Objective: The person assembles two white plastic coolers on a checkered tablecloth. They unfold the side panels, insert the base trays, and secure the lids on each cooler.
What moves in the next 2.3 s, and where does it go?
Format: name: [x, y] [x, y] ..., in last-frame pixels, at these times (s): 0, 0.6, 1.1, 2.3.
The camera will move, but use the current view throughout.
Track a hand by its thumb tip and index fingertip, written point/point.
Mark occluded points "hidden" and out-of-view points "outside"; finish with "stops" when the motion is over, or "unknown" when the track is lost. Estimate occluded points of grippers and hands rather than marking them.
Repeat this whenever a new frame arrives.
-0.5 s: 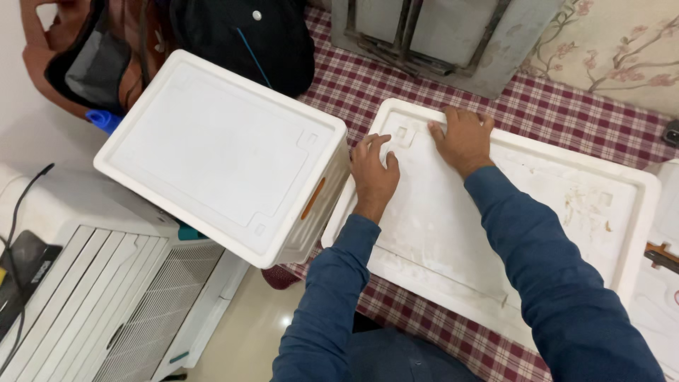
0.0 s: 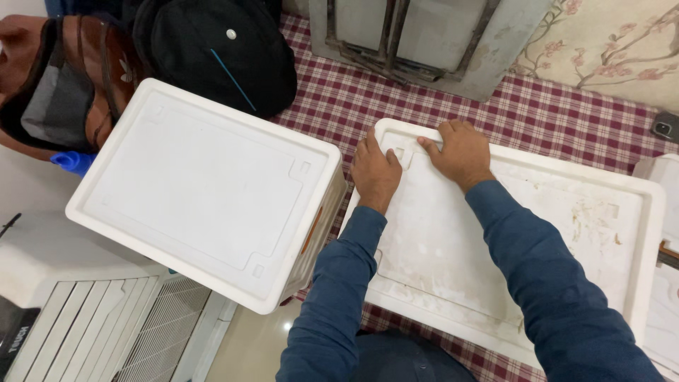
stained white plastic cooler lid: [496, 245] [498, 245] [497, 245] [474, 246]
left hand: [391, 152]/[370, 130] [382, 147]/[366, 132] [388, 150]/[377, 120] [520, 173]/[530, 150]
right hand: [420, 140]/[441, 132] [417, 144]/[443, 136] [415, 143]/[440, 137] [558, 155]/[574, 163]

